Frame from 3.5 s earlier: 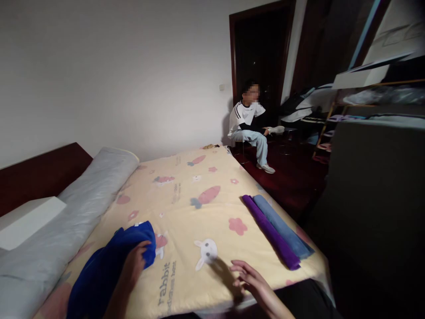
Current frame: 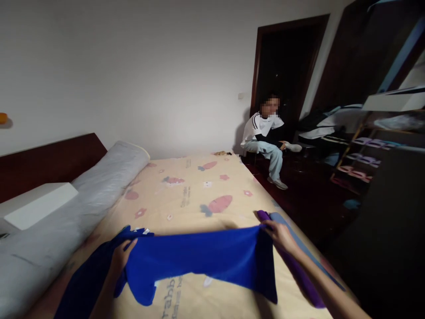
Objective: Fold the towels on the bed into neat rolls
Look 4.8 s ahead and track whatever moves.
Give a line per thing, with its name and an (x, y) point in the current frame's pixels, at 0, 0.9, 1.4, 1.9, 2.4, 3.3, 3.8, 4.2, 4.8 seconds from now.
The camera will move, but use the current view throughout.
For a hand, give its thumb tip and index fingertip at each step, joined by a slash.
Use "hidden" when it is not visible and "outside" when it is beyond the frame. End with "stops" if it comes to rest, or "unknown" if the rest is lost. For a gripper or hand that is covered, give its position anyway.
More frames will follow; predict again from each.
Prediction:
blue towel: (199, 255) (211, 255) (211, 268) (213, 274) (213, 273) (213, 273) (211, 265) (210, 257) (209, 269)
left hand: (137, 238)/(135, 244) (146, 290)/(151, 287) (136, 314)/(141, 312) (151, 291)/(153, 291) (216, 292)/(214, 271) (201, 260)/(203, 249) (158, 244)/(158, 236) (155, 240)/(158, 238) (206, 251)/(208, 239)
right hand: (262, 226)/(260, 226) (287, 268)/(280, 265) (295, 287)/(292, 294) (285, 290)/(277, 285) (223, 301)/(214, 282) (233, 247)/(230, 238) (264, 235)/(257, 229) (262, 229)/(258, 225) (217, 248)/(215, 237)

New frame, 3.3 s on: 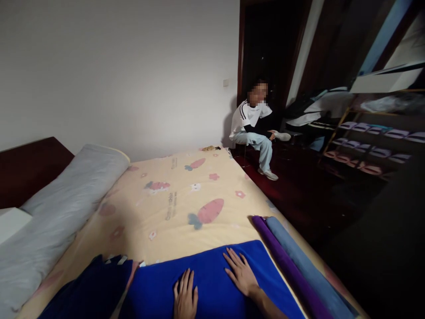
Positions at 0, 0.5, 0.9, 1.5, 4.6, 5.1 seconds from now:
blue towel: (207, 291) (206, 284) (204, 275) (203, 292) stops
left hand: (191, 288)/(193, 273) (138, 274)/(139, 262) (135, 269)/(140, 264) (198, 274)/(199, 257) unknown
right hand: (227, 268)/(224, 255) (261, 247)/(253, 238) (258, 239)/(253, 234) (209, 271)/(206, 256) outside outside/(211, 315)

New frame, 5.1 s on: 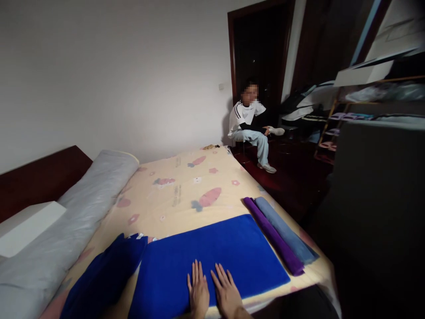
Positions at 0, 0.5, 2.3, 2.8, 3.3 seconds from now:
right hand: (217, 288)/(211, 269) (222, 298)/(213, 287) (259, 269)/(253, 258) (231, 269)/(221, 255) (228, 261)/(222, 252)

